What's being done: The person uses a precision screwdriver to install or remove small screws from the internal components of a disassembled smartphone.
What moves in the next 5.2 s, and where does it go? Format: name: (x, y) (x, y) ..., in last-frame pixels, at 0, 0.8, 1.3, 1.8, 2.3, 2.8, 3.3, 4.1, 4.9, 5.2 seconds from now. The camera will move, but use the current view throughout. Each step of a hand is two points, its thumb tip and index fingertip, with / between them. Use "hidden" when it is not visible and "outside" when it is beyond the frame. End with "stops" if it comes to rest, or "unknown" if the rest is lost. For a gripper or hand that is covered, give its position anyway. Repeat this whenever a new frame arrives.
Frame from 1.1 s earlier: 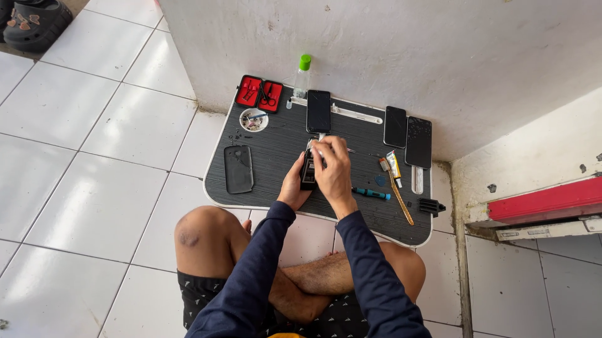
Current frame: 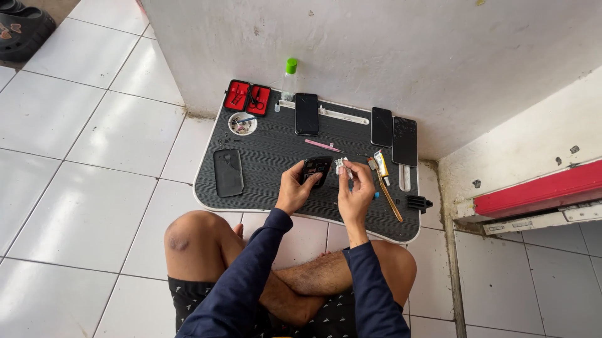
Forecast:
black smartphone with back cover removed: (316, 171) (316, 173) (314, 173) (317, 168) (306, 163) (297, 161) (297, 159) (298, 159) (302, 161) (303, 165)
crumpled white tissue: (342, 167) (335, 162) (332, 163) (331, 170) (324, 173) (309, 192) (306, 178) (313, 176) (322, 163) (320, 170)
left hand: (320, 174)/(320, 170) (321, 180)/(318, 185) (318, 182)/(317, 185) (319, 179)/(317, 181) (310, 170)/(311, 172) (299, 162)/(303, 160) (297, 161)/(304, 158) (294, 159)/(303, 158) (296, 161)/(305, 163) (299, 163)/(308, 167)
right hand: (342, 167)/(343, 161) (327, 164)/(328, 160) (326, 164)/(326, 160) (326, 171)/(327, 169) (318, 177)/(319, 174) (305, 193)/(305, 189) (304, 185)/(302, 184) (307, 183)/(306, 180) (317, 171)/(314, 168) (317, 176)/(315, 172)

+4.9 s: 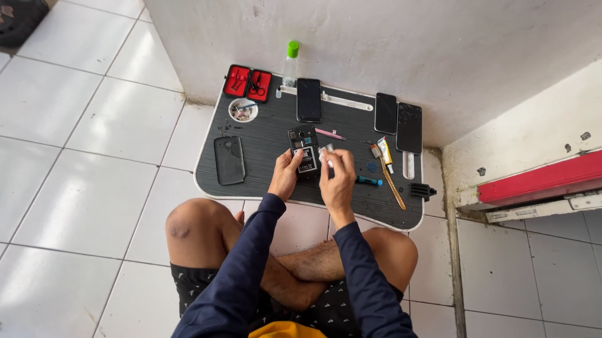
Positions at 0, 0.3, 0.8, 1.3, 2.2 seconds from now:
crumpled white tissue: (325, 153) (323, 160) (315, 163) (312, 169) (322, 167)
left hand: (299, 151)/(308, 153) (302, 152)/(311, 157) (306, 155)/(311, 163) (306, 155)/(311, 165) (303, 152)/(311, 159)
right hand: (320, 161)/(317, 158) (320, 166)/(318, 161) (313, 170)/(311, 167) (310, 176)/(308, 174) (320, 175)/(318, 170)

